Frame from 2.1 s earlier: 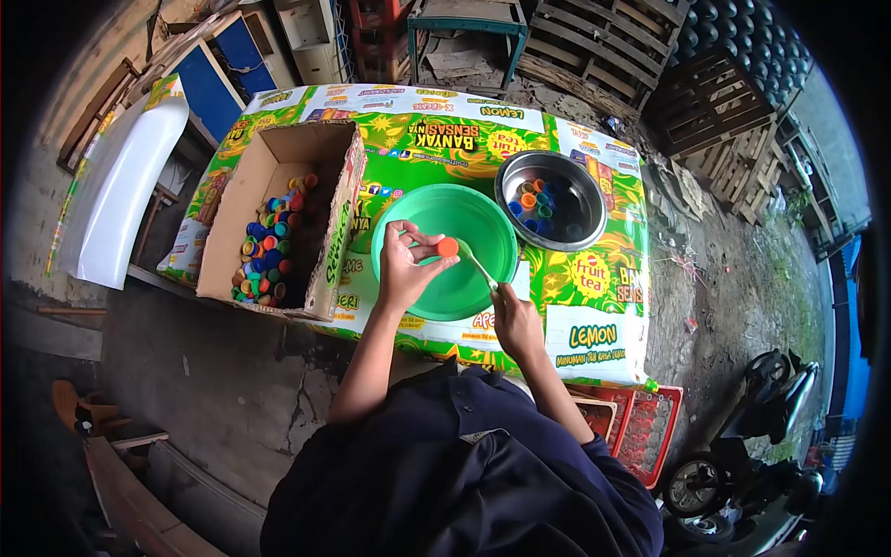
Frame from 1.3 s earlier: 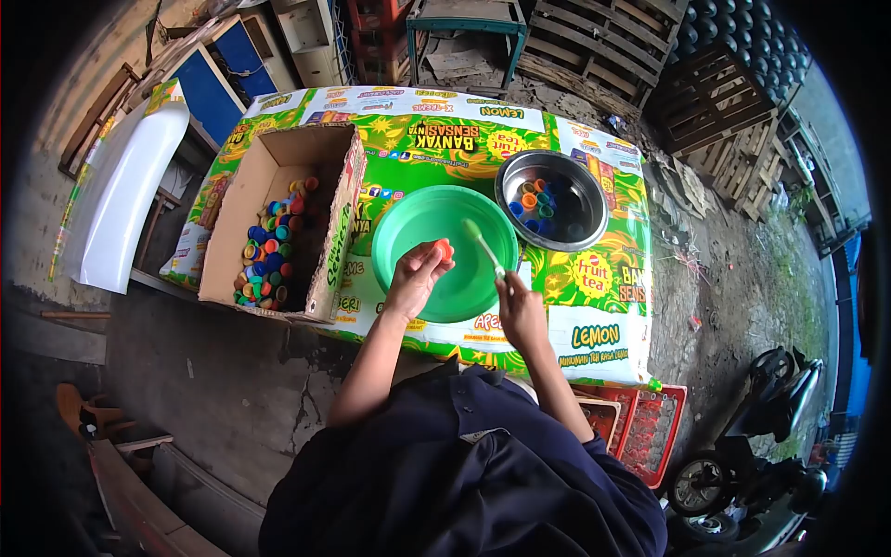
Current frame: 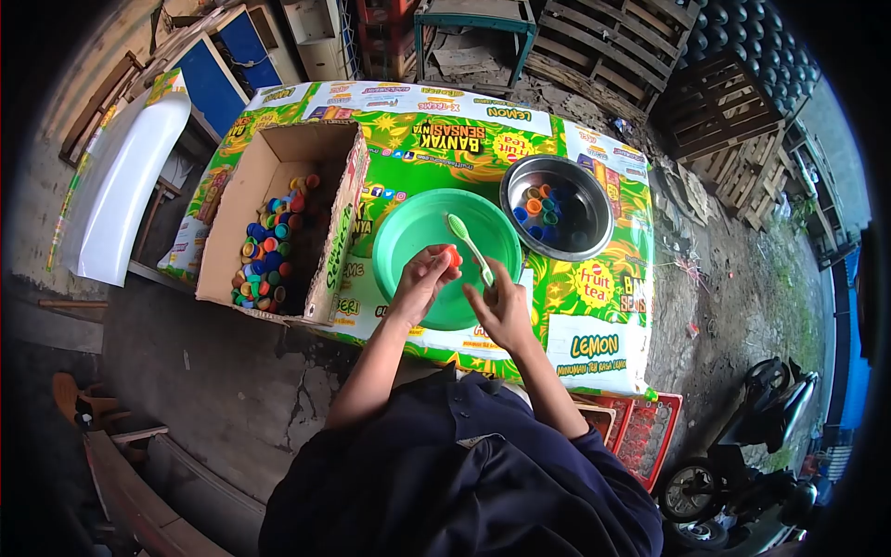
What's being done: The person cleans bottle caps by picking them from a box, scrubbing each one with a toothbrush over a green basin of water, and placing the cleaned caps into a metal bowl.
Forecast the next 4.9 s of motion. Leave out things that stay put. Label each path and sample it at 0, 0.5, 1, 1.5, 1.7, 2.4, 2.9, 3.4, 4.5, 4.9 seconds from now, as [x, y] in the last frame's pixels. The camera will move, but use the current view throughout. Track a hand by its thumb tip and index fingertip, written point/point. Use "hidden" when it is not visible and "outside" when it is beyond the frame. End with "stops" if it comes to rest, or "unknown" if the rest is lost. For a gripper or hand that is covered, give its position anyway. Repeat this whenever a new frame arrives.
green and white toothbrush: [475, 252] [569, 185] [546, 225] [516, 272] [519, 274] [546, 287] [493, 277] [515, 266] [485, 284] [511, 263]
orange-red bottle cap: [452, 258] [565, 204] hidden hidden hidden hidden hidden hidden hidden hidden
orange-red bottle cap: hidden hidden [269, 246] [307, 210] [427, 251] [456, 248] [440, 266] [450, 216] [452, 261] [450, 251]
left hand: [441, 255]/[453, 250] [371, 256]/[374, 230] [286, 265]/[286, 259] [313, 218]/[301, 206] [436, 266]/[427, 238] [459, 261]/[462, 229] [442, 281]/[444, 246] [454, 228]/[452, 193] [459, 270]/[441, 215] [443, 257]/[452, 239]
right hand: [471, 287]/[479, 269] [561, 214]/[571, 198] [535, 258]/[546, 241] [504, 304]/[512, 284] [508, 307]/[514, 287] [528, 316]/[536, 298] [503, 305]/[504, 271] [524, 302]/[525, 270] [502, 315]/[496, 284] [516, 300]/[522, 264]

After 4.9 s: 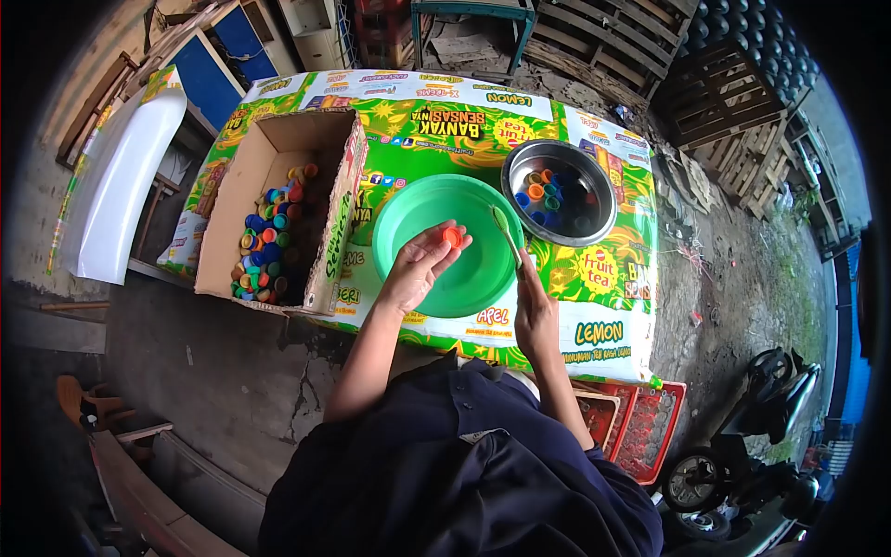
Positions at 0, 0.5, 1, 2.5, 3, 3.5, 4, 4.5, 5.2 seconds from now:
green and white toothbrush: [514, 248] [516, 237] [485, 254] [552, 207] [541, 244] [538, 249] [550, 272] [544, 258] [493, 254]
golden yellow bottle cap: hidden hidden hidden hidden hidden [369, 227] [458, 237] [459, 240] [450, 244]
left hand: [444, 243]/[453, 224] [447, 243]/[446, 210] [436, 242]/[448, 225] [278, 283]/[273, 276] [287, 275]/[280, 272] [374, 236]/[373, 210] [457, 250]/[460, 236] [460, 252]/[452, 217] [457, 257]/[424, 223]
right hand: [519, 286]/[524, 249] [518, 282]/[524, 243] [504, 288]/[502, 252] [549, 236]/[558, 222] [532, 276]/[542, 265] [528, 280]/[535, 270] [537, 300]/[547, 287] [535, 292]/[548, 265] [502, 296]/[500, 260]

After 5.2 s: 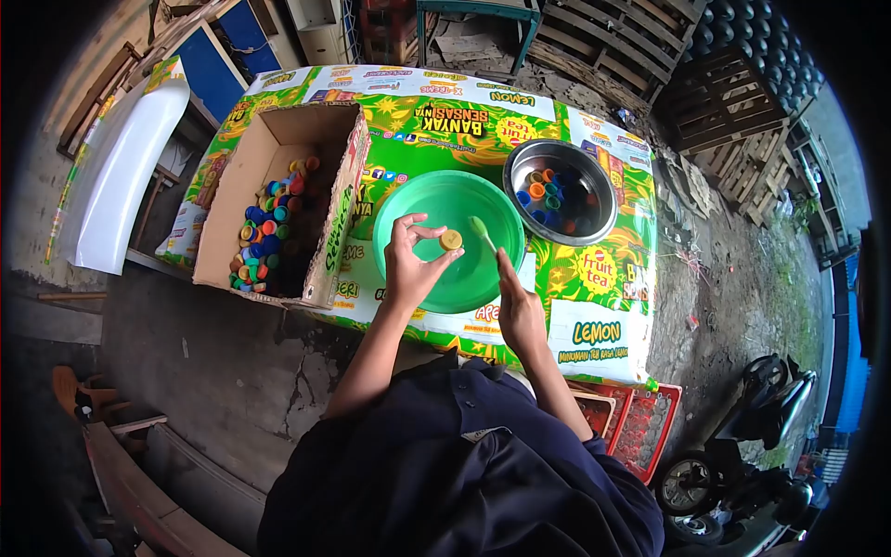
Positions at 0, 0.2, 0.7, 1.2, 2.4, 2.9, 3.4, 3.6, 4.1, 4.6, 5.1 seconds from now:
green and white toothbrush: [494, 251] [491, 258] [499, 240] [499, 239] [480, 252] [483, 250] [513, 230] [528, 236] [499, 231] [561, 190] [501, 253]
golden yellow bottle cap: [451, 240] [448, 235] [458, 231] [455, 229] [453, 228] [456, 225] [434, 180] [436, 153] [475, 265] hidden hidden
left hand: [458, 252]/[426, 218] [454, 249]/[422, 216] [443, 235]/[445, 223] [444, 231]/[457, 222] [456, 242]/[448, 220] [457, 238]/[447, 217] [430, 181]/[435, 170] [444, 167]/[450, 147] [476, 280]/[482, 221] [284, 248]/[287, 229] [280, 228]/[275, 214]
right hand: [501, 292]/[500, 256] [500, 295]/[500, 260] [500, 279]/[507, 243] [501, 277]/[507, 241] [498, 282]/[500, 244] [496, 284]/[494, 247] [520, 267]/[522, 234] [534, 272]/[536, 240] [478, 266]/[474, 267] [559, 221]/[574, 198] [503, 284]/[511, 260]

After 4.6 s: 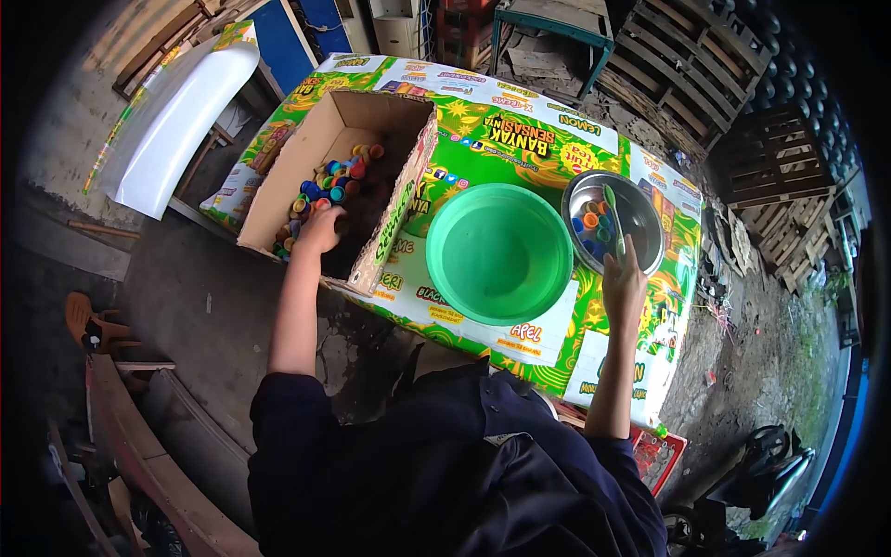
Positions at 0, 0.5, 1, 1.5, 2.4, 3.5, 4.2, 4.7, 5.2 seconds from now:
green and white toothbrush: [617, 226] [550, 275] [575, 295] [583, 306] [563, 283] [558, 269] [549, 231] [559, 244] [564, 255]
golden yellow bottle cap: hidden [338, 196] [504, 253] [505, 254] [510, 251] [515, 248] [518, 256] [496, 241] [502, 243]
left hand: [335, 229]/[341, 211] [335, 208]/[332, 193] [502, 265]/[509, 251] [501, 267]/[508, 249] [511, 267]/[514, 216] [521, 264]/[501, 219] [522, 267]/[518, 229] [485, 237]/[499, 233] [495, 241]/[506, 236]
right hand: [609, 255]/[627, 236] [546, 307]/[557, 284] [561, 321]/[572, 304] [567, 330]/[579, 315] [565, 314]/[565, 300] [556, 304]/[567, 271] [544, 261]/[521, 256] [551, 289]/[566, 250] [558, 296]/[570, 260]

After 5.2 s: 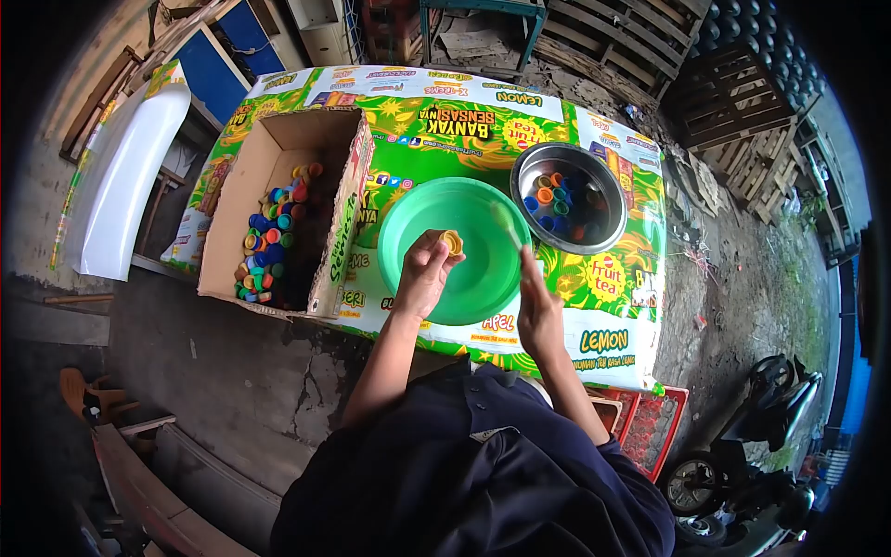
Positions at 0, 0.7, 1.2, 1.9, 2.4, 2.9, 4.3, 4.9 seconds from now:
green and white toothbrush: [518, 242] [486, 257] [579, 196] [556, 244] [561, 266] [549, 278] [488, 276] [499, 273]
golden yellow bottle cap: [450, 244] [481, 268] hidden hidden hidden hidden hidden hidden
left hand: [442, 244]/[453, 235] [472, 260]/[483, 258] [276, 249]/[270, 239] [277, 250]/[257, 245] [452, 259]/[447, 240] [454, 268]/[463, 243] [467, 266]/[442, 221] [458, 271]/[422, 229]
right hand: [519, 286]/[524, 248] [484, 280]/[485, 257] [571, 229]/[588, 202] [546, 276]/[558, 257] [546, 296]/[556, 281] [534, 307]/[546, 290] [504, 301]/[507, 299] [513, 300]/[515, 298]

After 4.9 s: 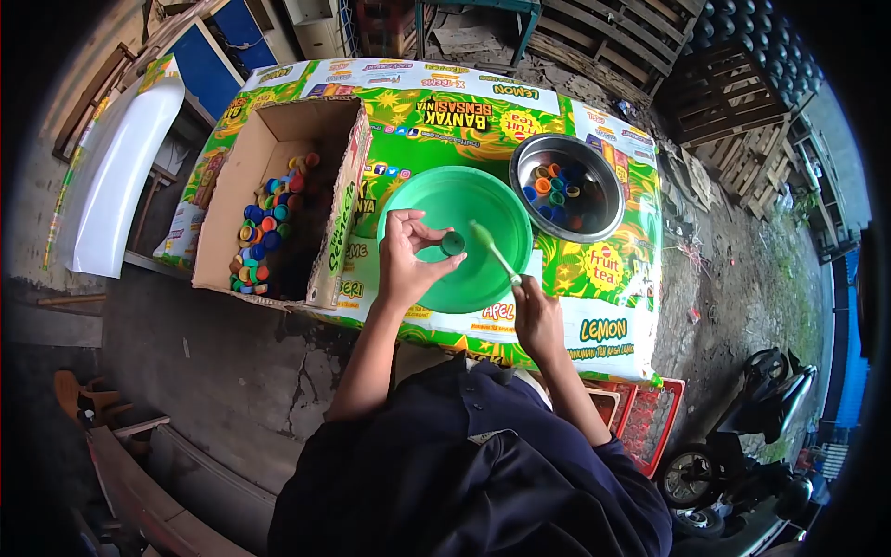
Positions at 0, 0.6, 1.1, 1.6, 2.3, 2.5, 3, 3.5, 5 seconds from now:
green and white toothbrush: [501, 259] [498, 262] [495, 262] [479, 263] [499, 240] [467, 245] [551, 178] [496, 212] [532, 251]
dark green bottle cap: [452, 242] [457, 238] [456, 237] [459, 238] [468, 237] [473, 248] hidden hidden hidden
light green bottle cap: hidden hidden hidden hidden hidden hidden hidden [280, 212] [454, 212]
left hand: [461, 257]/[425, 214] [445, 242]/[456, 226] [443, 233]/[461, 225] [438, 226]/[468, 231] [450, 226]/[474, 229] [457, 244]/[475, 243] [264, 239]/[261, 227] [284, 239]/[283, 229] [455, 226]/[465, 201]
right hand: [516, 287]/[518, 284] [508, 294]/[508, 290] [508, 298]/[511, 262] [495, 294]/[491, 261] [491, 275]/[501, 240] [470, 269]/[475, 254] [548, 213]/[570, 179] [500, 246]/[505, 223] [523, 283]/[532, 265]

